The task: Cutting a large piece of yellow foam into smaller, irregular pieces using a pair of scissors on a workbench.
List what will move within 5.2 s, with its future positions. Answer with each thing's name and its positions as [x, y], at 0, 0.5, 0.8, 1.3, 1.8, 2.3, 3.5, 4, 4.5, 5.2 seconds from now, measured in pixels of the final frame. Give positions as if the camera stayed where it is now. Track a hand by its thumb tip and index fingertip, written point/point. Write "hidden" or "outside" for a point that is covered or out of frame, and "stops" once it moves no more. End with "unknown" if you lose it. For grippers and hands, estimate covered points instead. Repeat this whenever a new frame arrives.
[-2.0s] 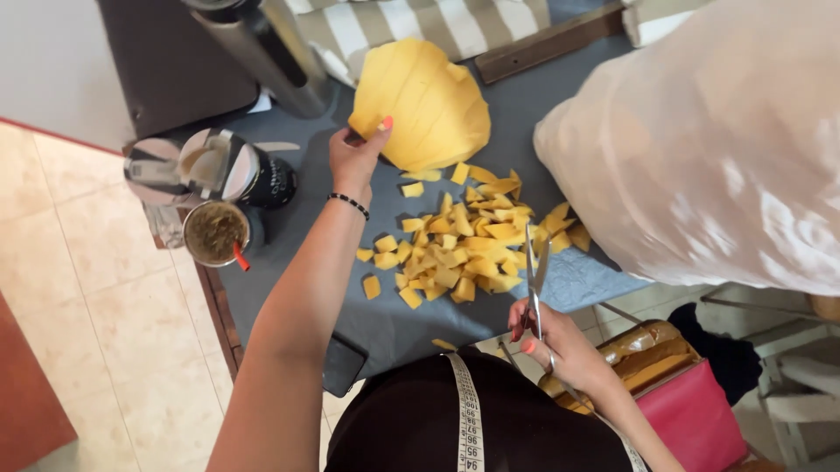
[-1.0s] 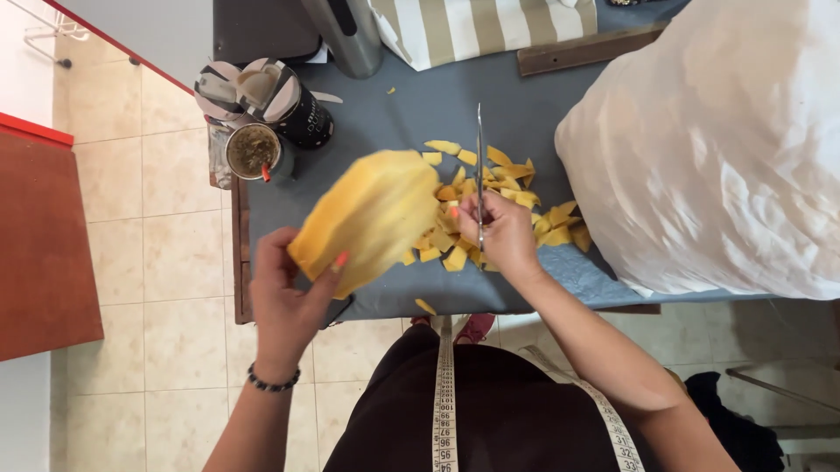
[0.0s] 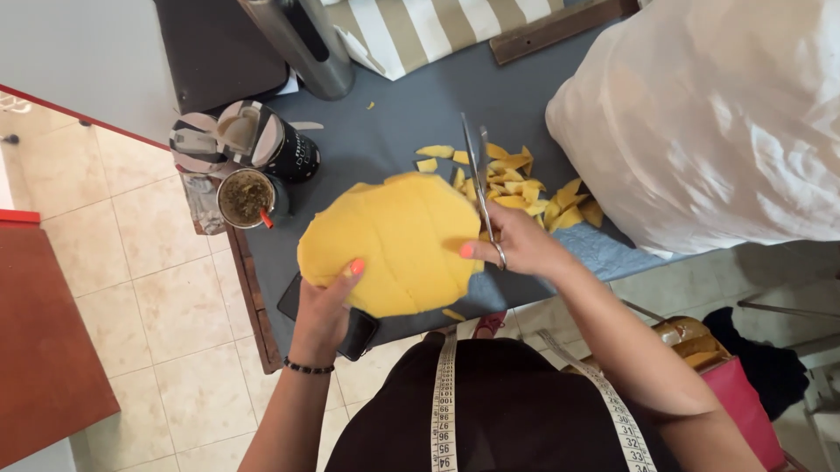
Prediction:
large yellow foam piece: [391, 244] [334, 264] [352, 264] [455, 261] [445, 248] [440, 246] [420, 283] [409, 289] [413, 297] [396, 296]
metal scissors: [480, 190] [481, 162] [490, 167] [444, 143] [534, 143] [535, 239] [511, 286] [508, 289] [488, 278] [483, 270]
left hand: [361, 260]/[344, 222] [293, 284]/[286, 257] [295, 281]/[316, 255] [393, 233]/[433, 218] [372, 227]/[404, 219] [388, 235]/[395, 223] [455, 279]/[424, 239] [427, 276]/[414, 249] [435, 284]/[418, 253] [420, 281]/[423, 194]
right hand: [457, 254]/[459, 221] [491, 198]/[457, 187] [521, 161]/[452, 194] [472, 183]/[440, 178] [499, 198]/[497, 173] [514, 279]/[511, 253] [505, 333]/[518, 300] [506, 340]/[516, 310] [492, 327]/[510, 308] [488, 311]/[503, 302]

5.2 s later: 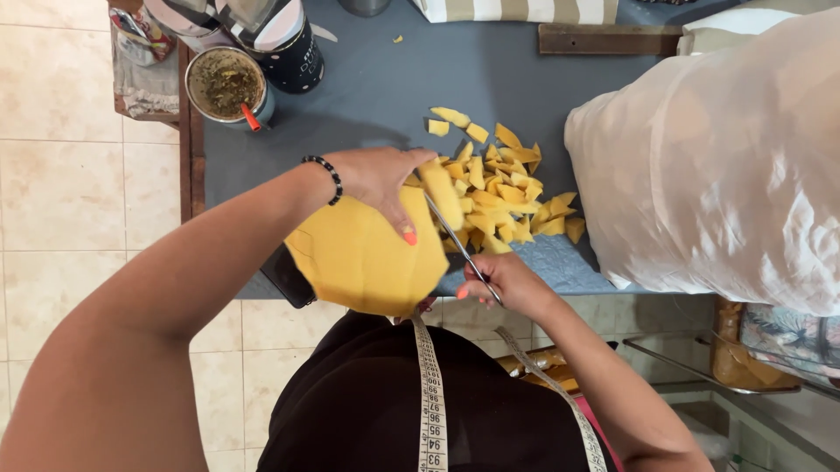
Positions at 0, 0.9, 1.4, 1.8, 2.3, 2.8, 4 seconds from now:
large yellow foam piece: [367, 252] [485, 59] stops
metal scissors: [462, 252] [533, 283] [479, 285] [458, 250] [454, 264] [444, 248] [433, 248]
yellow foam strip: [442, 193] [432, 212] [441, 213] [430, 217] [413, 208] [405, 210] [414, 211]
left hand: [413, 244]/[433, 154] [438, 183]/[453, 182] [420, 219]/[436, 204] [416, 217]/[427, 196] [404, 216]/[409, 193] [401, 213]/[401, 193] [407, 219]/[399, 204]
right hand: [456, 293]/[472, 289] [510, 315]/[505, 305] [458, 325]/[465, 299] [442, 289]/[456, 289] [441, 302]/[450, 289] [432, 283]/[446, 286] [419, 287]/[434, 282]

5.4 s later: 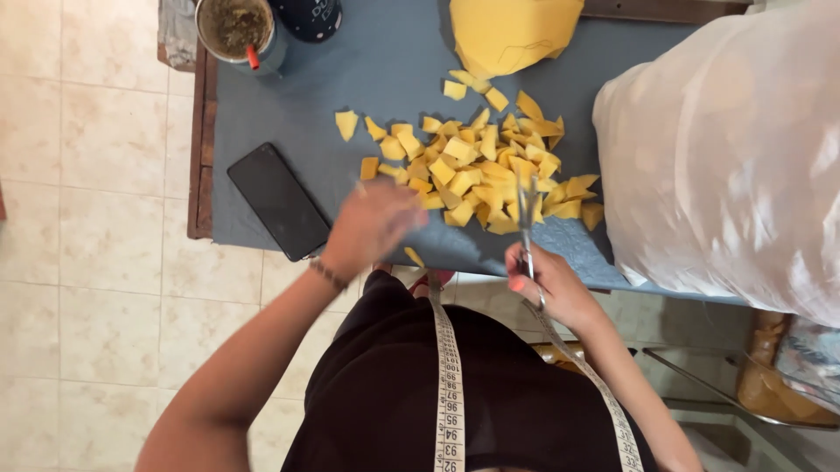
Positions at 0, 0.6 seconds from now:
metal scissors: [528, 243] [553, 254]
left hand: [413, 211]/[418, 195] [456, 157]/[453, 150]
right hand: [505, 287]/[505, 269] [526, 287]/[527, 279]

